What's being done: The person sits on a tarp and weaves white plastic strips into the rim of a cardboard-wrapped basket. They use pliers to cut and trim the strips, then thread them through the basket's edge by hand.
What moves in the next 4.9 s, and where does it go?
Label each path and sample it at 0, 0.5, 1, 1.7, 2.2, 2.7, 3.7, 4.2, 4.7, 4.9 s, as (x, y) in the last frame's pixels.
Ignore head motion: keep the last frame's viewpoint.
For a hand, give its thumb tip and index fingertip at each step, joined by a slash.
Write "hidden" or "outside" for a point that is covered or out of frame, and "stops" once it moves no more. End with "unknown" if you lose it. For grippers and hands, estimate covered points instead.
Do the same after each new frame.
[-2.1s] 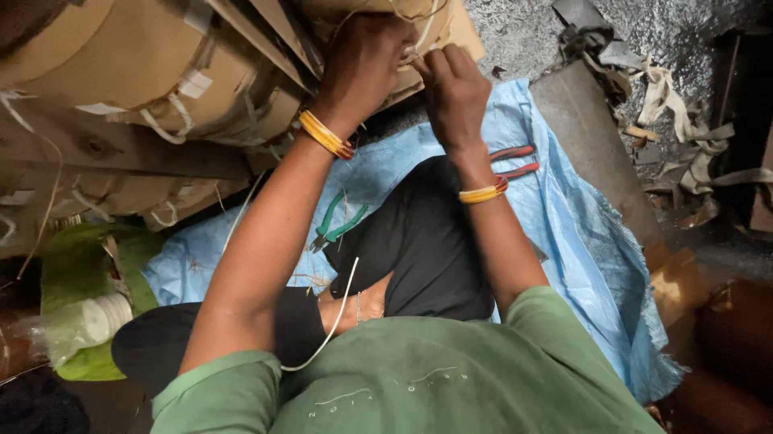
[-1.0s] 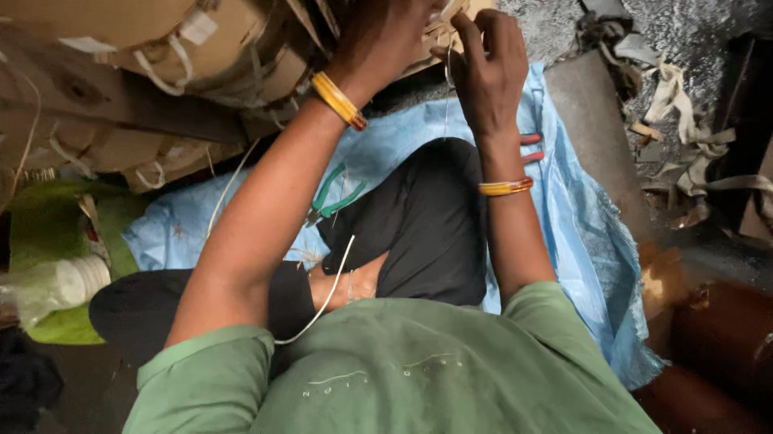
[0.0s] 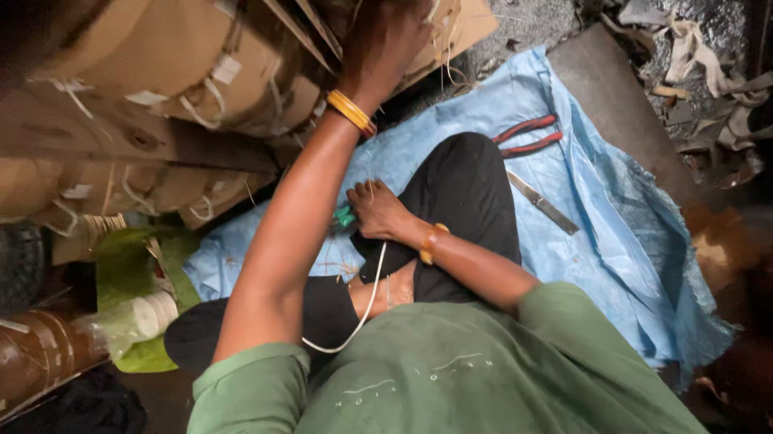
green-handled cutting pliers: (345, 217) (427, 116) (425, 93) (453, 88) (432, 140) (400, 207) (367, 200) stops
dark-handled knife: (542, 203) (542, 203) (542, 203) (542, 203) (542, 203) (542, 203) (459, 126) (412, 83) (417, 113) (419, 125)
left hand: (433, 13)/(422, 3) (429, 26)/(419, 17) (434, 31)/(424, 21) (436, 30)/(428, 7) (440, 9)/(434, 2) (407, 78)/(401, 89) (426, 109)/(444, 104) (429, 124)/(445, 128) (430, 124)/(447, 130) (429, 129)/(443, 135)
right hand: (358, 221)/(352, 199) (417, 131)/(409, 102) (413, 117)/(405, 103) (435, 94)/(437, 93) (412, 144)/(411, 136) (415, 183)/(425, 168) (509, 107)/(505, 131) (459, 82)/(452, 77) (464, 83)/(457, 73) (469, 106)/(456, 97)

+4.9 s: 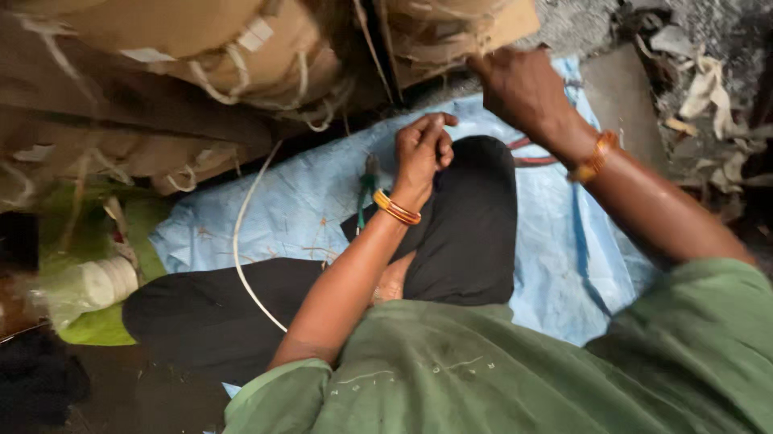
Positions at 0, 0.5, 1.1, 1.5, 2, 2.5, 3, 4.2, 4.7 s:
dark-handled knife: (449, 118) (446, 149) (503, 135) (497, 88) (540, 68) (487, 55) hidden (526, 194) (540, 229)
left hand: (439, 117)/(453, 125) (423, 148)/(435, 160) (429, 106)/(437, 122) (438, 135)/(431, 106) (436, 125)/(451, 98) (478, 97)/(481, 87) (471, 108)/(489, 107) (469, 65)/(492, 69) (356, 247)/(340, 230)
right hand: (484, 100)/(472, 87) (472, 155)/(462, 142) (514, 146)/(513, 141) (498, 106)/(495, 114) (543, 83)/(539, 84) (514, 59)/(508, 60) (498, 76)/(492, 68) (531, 204)/(536, 204) (423, 178)/(429, 173)

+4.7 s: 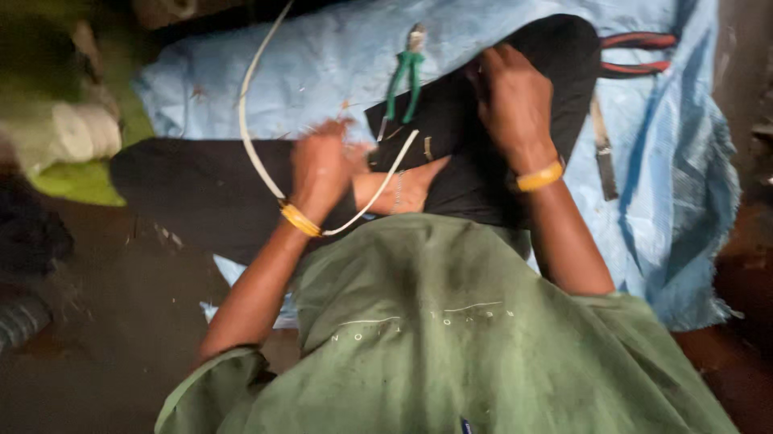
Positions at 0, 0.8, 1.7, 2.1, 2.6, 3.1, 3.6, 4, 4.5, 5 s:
green-handled cutting pliers: (408, 75) (412, 69) (382, 142) (390, 149) (399, 153) (397, 152) (415, 145) (400, 151) (400, 137) (415, 140)
long white plastic strip: (250, 151) (260, 201) (247, 166) (253, 170) (263, 166) (267, 162) (260, 155) (278, 147) (262, 140) (271, 140)
short white plastic piece: hidden hidden hidden hidden hidden hidden (359, 69) (349, 27) (397, 67) (394, 78)
left hand: (375, 144)/(360, 121) (370, 128)/(365, 102) (359, 133)/(363, 101) (366, 144)/(372, 111) (372, 149)/(381, 115) (371, 146)/(382, 111) (359, 111)/(364, 70) (362, 66)/(364, 31) (375, 138)/(379, 105) (376, 146)/(386, 111)
right hand: (472, 72)/(481, 66) (423, 44)/(403, 59) (383, 158)/(370, 137) (385, 166)/(377, 152) (390, 167)/(385, 159) (392, 167)/(389, 163) (410, 160)/(401, 141) (403, 161)/(412, 145) (402, 149)/(414, 134) (408, 158)/(408, 143)

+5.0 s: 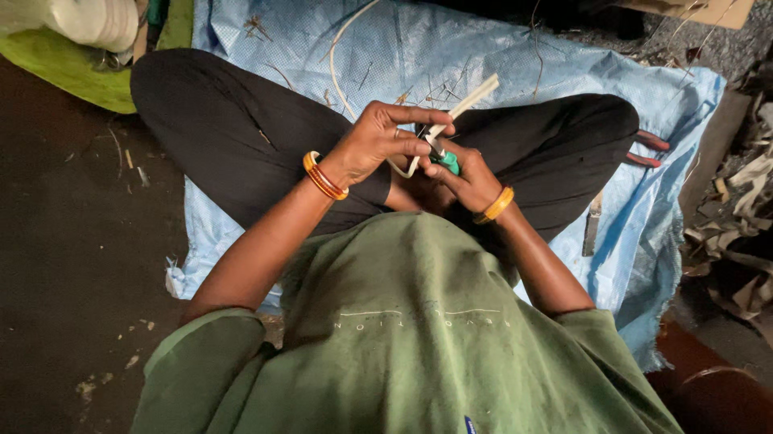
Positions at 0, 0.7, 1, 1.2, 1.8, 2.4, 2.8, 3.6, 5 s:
green-handled cutting pliers: (444, 158) hidden hidden hidden (403, 104) stops
long white plastic strip: (348, 108) (308, 51) (334, 48) stops
short white plastic piece: (467, 98) (367, 36) (419, 77) (448, 101) (515, 155) (547, 172) (529, 116) (523, 126) (585, 45)
left hand: (427, 151)/(446, 123) (374, 112)/(372, 70) (408, 97)/(410, 56) (433, 103)/(440, 73) (481, 130)/(490, 131) (602, 17)/(605, 1) (646, 1)/(643, 10) (637, 2)/(635, 12) (624, 15)/(618, 16)

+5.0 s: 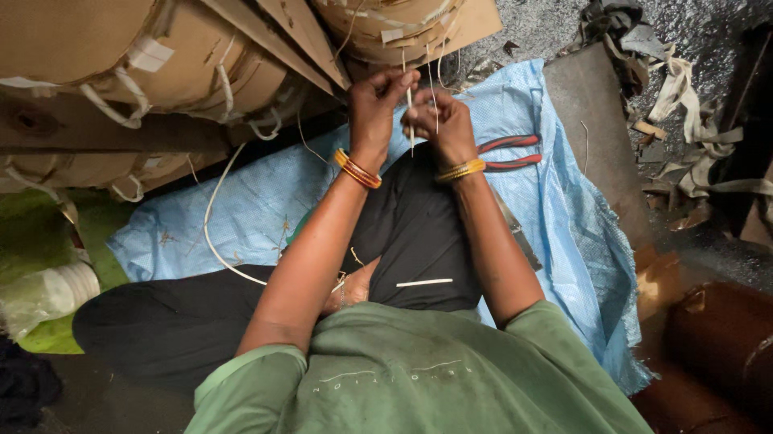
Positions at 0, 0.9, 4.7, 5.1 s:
short white plastic piece: (409, 102) (407, 78) hidden (411, 71)
short white plastic piece: (424, 282) (424, 282) (442, 150) (442, 93)
right hand: (403, 107)/(407, 99) (411, 117)/(402, 123) (443, 128)/(444, 117) (438, 68)/(434, 60)

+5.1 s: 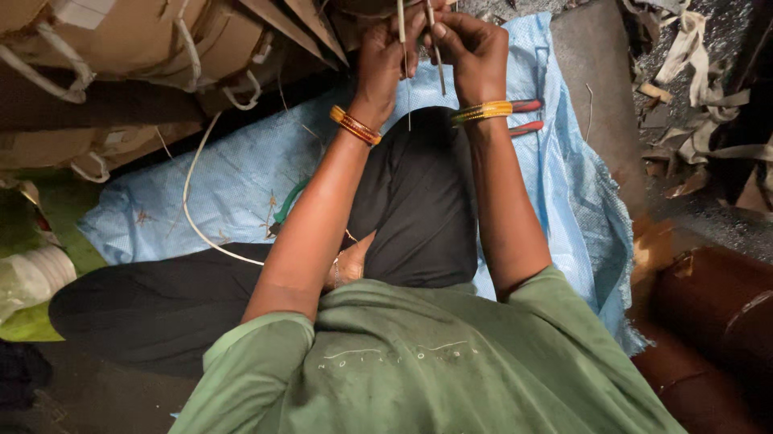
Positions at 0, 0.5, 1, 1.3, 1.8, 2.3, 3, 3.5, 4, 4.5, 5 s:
short white plastic piece: (401, 22) (398, 15) (398, 12) (396, 13) (396, 15) (394, 19) (386, 17) hidden hidden hidden hidden
short white plastic piece: (436, 48) (434, 31) (435, 8) (435, 15) (442, 13) (429, 15) outside outside outside stops
left hand: (431, 2)/(440, 12) outside outside outside outside (436, 17)/(463, 32) (380, 20)/(388, 16) outside/(405, 0) (380, 42)/(399, 22) (408, 6)/outside (397, 1)/outside
right hand: (431, 20)/(426, 10) (432, 55)/(434, 49) (451, 38)/(441, 52) (451, 47)/(441, 60) (464, 42)/(449, 63) (445, 46)/(435, 64) (422, 26)/(413, 25) (408, 18)/(403, 10) (405, 8)/outside (415, 22)/(404, 3) outside/(394, 9)

